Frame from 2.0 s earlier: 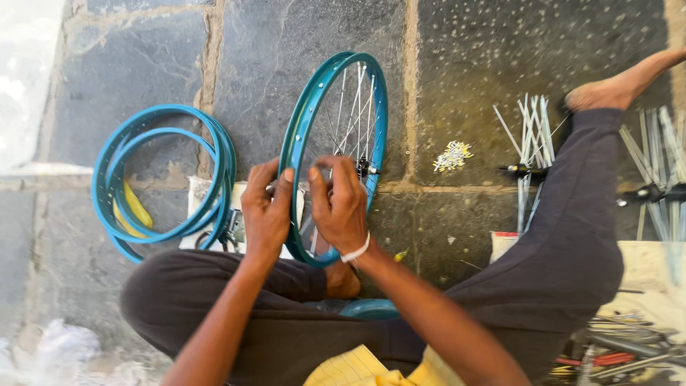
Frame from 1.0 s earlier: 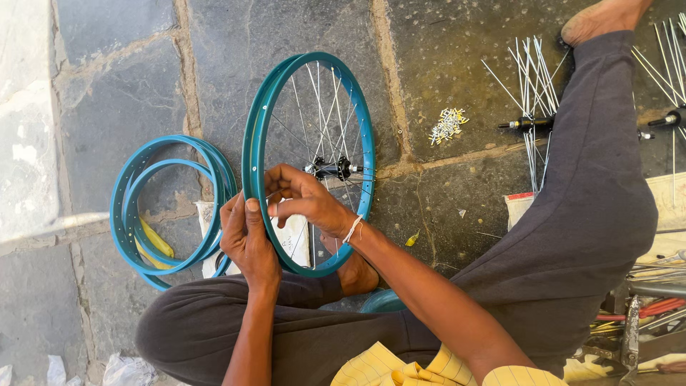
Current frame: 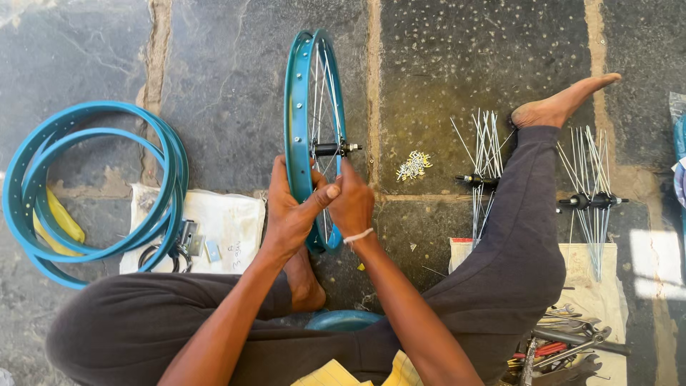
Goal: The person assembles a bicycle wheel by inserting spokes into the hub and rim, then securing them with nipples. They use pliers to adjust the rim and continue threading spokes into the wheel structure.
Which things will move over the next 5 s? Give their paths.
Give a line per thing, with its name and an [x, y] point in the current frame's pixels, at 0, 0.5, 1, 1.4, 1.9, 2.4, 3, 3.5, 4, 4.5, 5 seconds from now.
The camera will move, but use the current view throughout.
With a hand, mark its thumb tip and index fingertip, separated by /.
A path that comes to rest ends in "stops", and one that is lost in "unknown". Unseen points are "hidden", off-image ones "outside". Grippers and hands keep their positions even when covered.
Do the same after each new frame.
teal bicycle wheel with spokes and black hub: [316, 142] [316, 145] [311, 144] [311, 146] [326, 141] [342, 174] [337, 171] [343, 172] [331, 176] stops
left hand: [336, 188]/[310, 166] [335, 182]/[311, 163] [329, 170]/[307, 154] [325, 170]/[305, 152] [345, 190]/[328, 158] [361, 224]/[340, 189] [361, 209]/[344, 192] [376, 213]/[360, 191] [372, 217]/[360, 195] stops
right hand: [334, 174]/[343, 162] [337, 177]/[346, 184] [342, 180]/[346, 172] [337, 169]/[343, 169] [356, 174]/[361, 159] [428, 186]/[434, 182] [430, 192]/[439, 185] [366, 188]/[361, 170] [363, 194]/[359, 177] [347, 206]/[344, 187] [349, 200]/[356, 185]

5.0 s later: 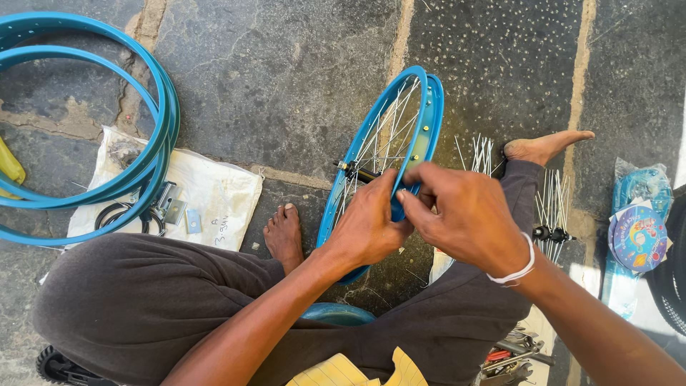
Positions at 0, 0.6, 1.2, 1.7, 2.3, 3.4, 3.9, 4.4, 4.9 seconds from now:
teal bicycle wheel with spokes and black hub: [381, 172] [385, 155] [393, 153] [395, 151] [395, 148] [382, 160] [383, 169] [372, 176] [377, 175]
left hand: [409, 215]/[402, 191] [380, 151]/[376, 123] [374, 142]/[370, 112] [367, 138]/[362, 111] [363, 140]/[350, 105] [404, 211]/[383, 191] [423, 221]/[409, 196] stops
right hand: [404, 199]/[410, 185] [374, 168]/[367, 156] [378, 145]/[362, 167] [371, 151]/[359, 153] [386, 142]/[374, 136] [414, 192]/[421, 188] [423, 198]/[419, 186] [414, 203]/[411, 178] [413, 201]/[417, 195]

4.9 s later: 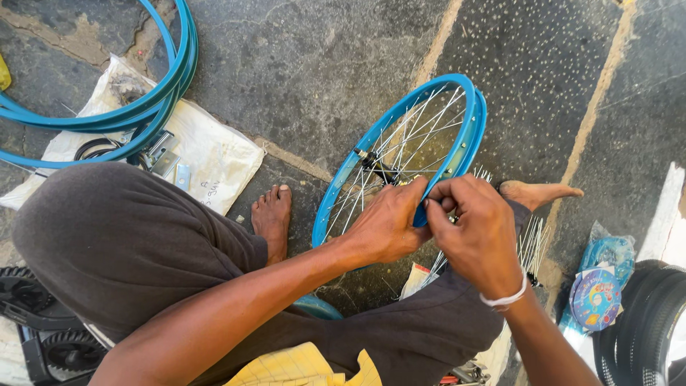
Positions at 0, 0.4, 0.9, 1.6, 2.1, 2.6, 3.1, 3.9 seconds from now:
teal bicycle wheel with spokes and black hub: [398, 169] [396, 170] [392, 170] [395, 171] [397, 169] [382, 150] [388, 147] [386, 145]
left hand: [431, 227]/[421, 202] [430, 223]/[423, 200] [439, 220]/[423, 198] [422, 219]/[419, 197] [388, 181]/[391, 152] [334, 161]/[331, 130] [324, 162]/[322, 132] [324, 162]/[323, 133]
right hand: [430, 203]/[435, 198] [433, 203]/[438, 197] [437, 204]/[434, 198] [424, 199]/[435, 198] [402, 190]/[400, 181] [335, 175]/[325, 154] [335, 190]/[332, 168] [324, 187]/[320, 162]

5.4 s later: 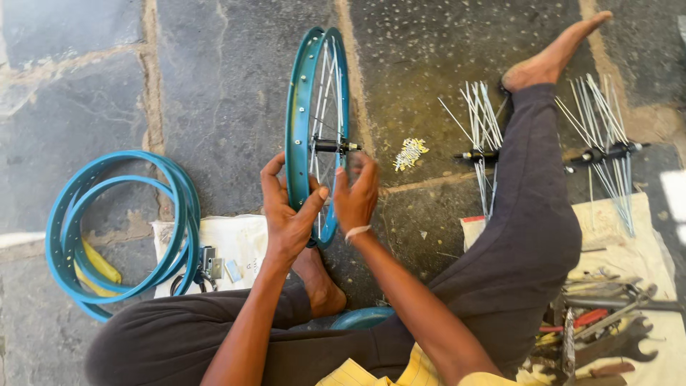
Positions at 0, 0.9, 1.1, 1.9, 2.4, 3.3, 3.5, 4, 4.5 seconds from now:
teal bicycle wheel with spokes and black hub: [318, 139] [315, 137] [308, 162] [321, 170] [311, 182] [321, 184] [312, 177] [320, 174] [324, 178]
left hand: [323, 191]/[288, 155] [333, 196]/[321, 172] [333, 217]/[312, 191] [346, 208]/[323, 194] [345, 212]/[329, 191] [310, 194]/[302, 180] [290, 199]/[283, 172] [269, 201]/[265, 179] [274, 205]/[270, 178]
right hand: [335, 172]/[346, 165] [334, 172]/[325, 161] [407, 156]/[412, 150] [420, 149]/[425, 148] [326, 191]/[319, 169] [348, 194]/[336, 198] [318, 212]/[302, 195] [283, 215]/[277, 215] [297, 194]/[297, 213]

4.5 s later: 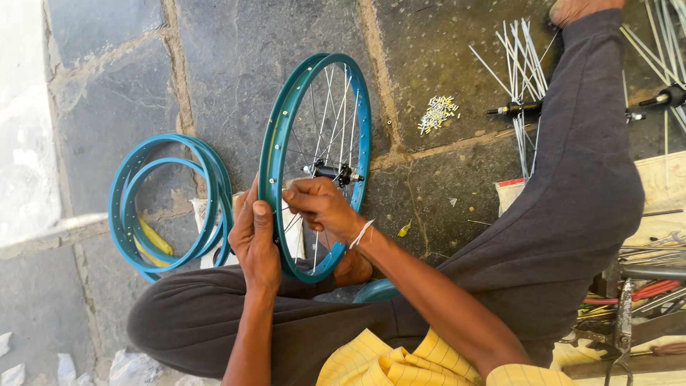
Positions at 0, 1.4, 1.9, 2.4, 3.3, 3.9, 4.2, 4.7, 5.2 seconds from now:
teal bicycle wheel with spokes and black hub: [315, 167] [322, 138] [322, 148] [320, 157] [304, 174] [312, 169] stops
left hand: [262, 200]/[258, 172] [341, 198]/[323, 181] [352, 200]/[336, 192] [361, 195]/[348, 180] [356, 198]/[344, 182] [360, 192]/[346, 178] [357, 189]/[345, 176] [356, 191]/[341, 178] [355, 195]/[341, 177]
right hand: [290, 186]/[292, 205] [410, 137]/[417, 130] [464, 129]/[471, 120] [401, 129]/[392, 126] [332, 191]/[323, 180] [335, 187]/[335, 174] [327, 187]/[330, 178] [331, 187]/[332, 173] [328, 188]/[333, 179]

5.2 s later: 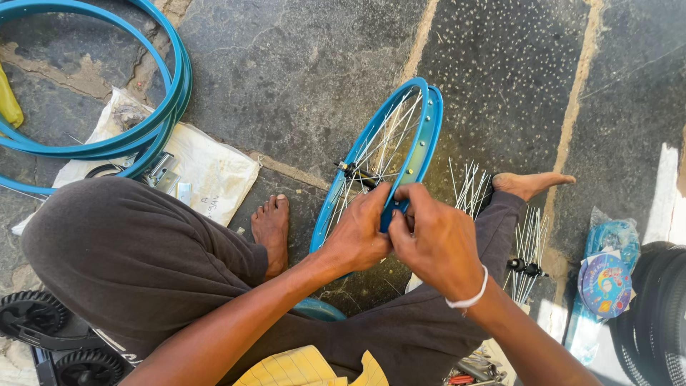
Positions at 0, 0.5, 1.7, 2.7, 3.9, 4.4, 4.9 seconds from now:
teal bicycle wheel with spokes and black hub: [377, 176] [377, 174] [370, 156] [368, 151] [375, 137] [377, 162] [388, 169]
left hand: [398, 225]/[397, 203] [392, 223]/[395, 179] [308, 174]/[306, 149] [320, 166]/[315, 146] [368, 201]/[370, 157] [378, 215]/[369, 188] [406, 224]/[387, 197]
right hand: [395, 208]/[402, 204] [390, 209]/[400, 200] [309, 198]/[310, 174] [313, 194]/[326, 173] [374, 169]/[369, 161] [400, 195]/[409, 194] [400, 205]/[406, 204]

